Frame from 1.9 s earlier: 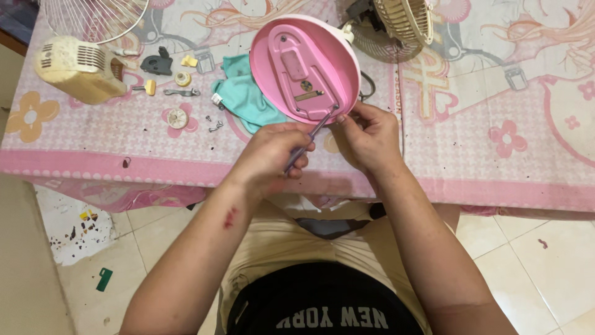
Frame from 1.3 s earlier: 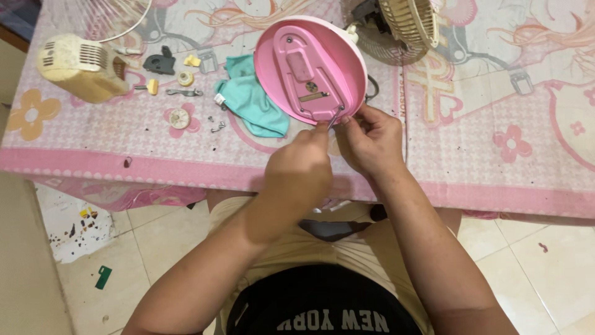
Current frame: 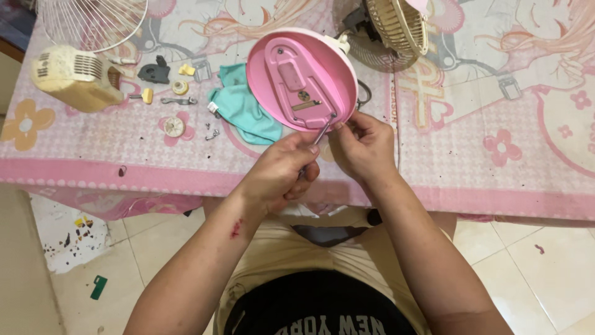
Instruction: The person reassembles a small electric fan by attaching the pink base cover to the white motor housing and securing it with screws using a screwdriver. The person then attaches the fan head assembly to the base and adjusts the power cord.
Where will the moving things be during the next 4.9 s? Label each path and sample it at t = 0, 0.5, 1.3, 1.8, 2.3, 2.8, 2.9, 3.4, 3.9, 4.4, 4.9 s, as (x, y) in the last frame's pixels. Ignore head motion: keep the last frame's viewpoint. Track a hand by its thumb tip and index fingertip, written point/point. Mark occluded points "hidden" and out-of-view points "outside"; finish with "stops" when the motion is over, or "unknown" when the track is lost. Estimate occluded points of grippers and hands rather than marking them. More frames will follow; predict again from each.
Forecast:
blue-handled screwdriver: (316, 142) (314, 144) (320, 139) (326, 128) (321, 137) (317, 141) (297, 145) (217, 130) (215, 136) (213, 141) (213, 141)
pink fan base with cream stand and cord: (302, 80) (301, 77) (304, 80) (303, 79) (305, 82) (304, 79) (301, 79) (306, 81) (311, 79) (324, 80) (311, 67)
left hand: (313, 153)/(325, 135) (322, 157)/(324, 143) (315, 150)/(326, 131) (307, 160)/(318, 122) (318, 148)/(336, 132) (321, 151)/(325, 124) (303, 152)/(301, 134) (226, 134)/(210, 122) (247, 103)/(233, 81) (300, 64)/(294, 58) (272, 61)/(278, 36)
right hand: (335, 123)/(331, 116) (339, 122)/(335, 112) (339, 120)/(336, 114) (338, 122)/(335, 114) (340, 123)/(336, 114) (338, 120)/(336, 112) (336, 120)/(339, 107) (341, 121)/(345, 107) (347, 115)/(349, 106) (356, 112)/(355, 108) (339, 105)/(350, 80)

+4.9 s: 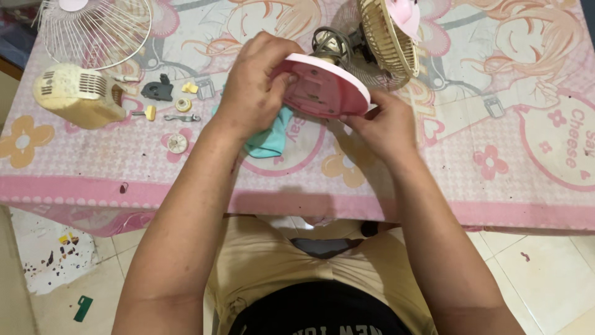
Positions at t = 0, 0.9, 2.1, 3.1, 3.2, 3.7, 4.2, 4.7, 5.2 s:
pink fan base with cream stand and cord: (322, 84) (320, 105) (320, 150) (328, 148) (327, 146) (325, 145) (314, 104) stops
fan head with cream grille and motor: (382, 39) (382, 22) (481, 10) (473, 28) (472, 28) (468, 65) (419, 83) (408, 93) (420, 76)
left hand: (288, 77)/(296, 55) (286, 122)/(294, 105) (313, 135)/(293, 94) (362, 107)/(353, 76) (352, 107)/(348, 82) (323, 139)/(301, 99) (307, 87)/(301, 45) (300, 92)/(297, 35) (323, 101)/(326, 60)
right hand: (345, 120)/(355, 98) (393, 47)/(406, 32) (520, 40)/(534, 39) (507, 68)/(513, 59) (502, 87)/(511, 61) (505, 140)/(508, 116) (459, 150)/(456, 120) (449, 154)/(441, 118) (460, 139)/(457, 111)

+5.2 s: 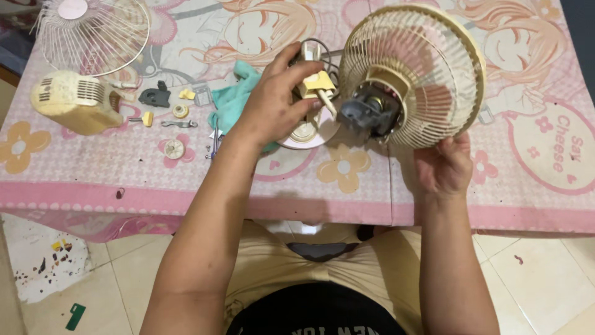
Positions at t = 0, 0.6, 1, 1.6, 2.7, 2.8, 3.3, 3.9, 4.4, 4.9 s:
pink fan base with cream stand and cord: (305, 107) (313, 127) (314, 128) (317, 127) (313, 134) (312, 134) (315, 135) (310, 133) (310, 131) (298, 132)
fan head with cream grille and motor: (409, 80) (474, 37) (459, 32) (453, 48) (466, 24) (465, 22) (458, 33) (419, 101) (399, 115) (392, 120)
left hand: (318, 105)/(321, 66) (319, 84)/(319, 79) (323, 87)/(312, 60) (326, 90)/(312, 71) (341, 75)/(341, 60) (342, 75)/(342, 60) (345, 61)/(334, 41) (358, 122)/(365, 79) (356, 126)/(359, 91) (345, 130)/(346, 92)
right hand: (448, 139)/(444, 113) (524, 83)/(524, 67) (500, 65)/(502, 49) (485, 91)/(485, 75) (526, 57)/(512, 31) (522, 58)/(508, 30) (496, 77)/(487, 50) (456, 128)/(439, 106) (427, 153)/(411, 138) (407, 191)/(404, 176)

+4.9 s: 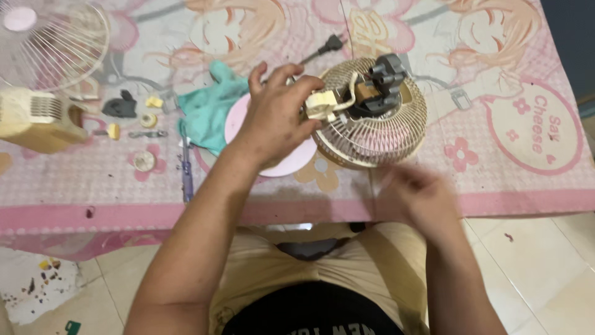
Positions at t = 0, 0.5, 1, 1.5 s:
pink fan base with cream stand and cord: (276, 130) (279, 122) (271, 119) (269, 115)
left hand: (325, 124)/(322, 86) (319, 112)/(305, 103) (313, 109)/(299, 102) (230, 145)/(208, 120)
right hand: (392, 181)/(389, 166) (378, 104)/(394, 99) (372, 109)/(395, 106) (338, 143)/(355, 132)

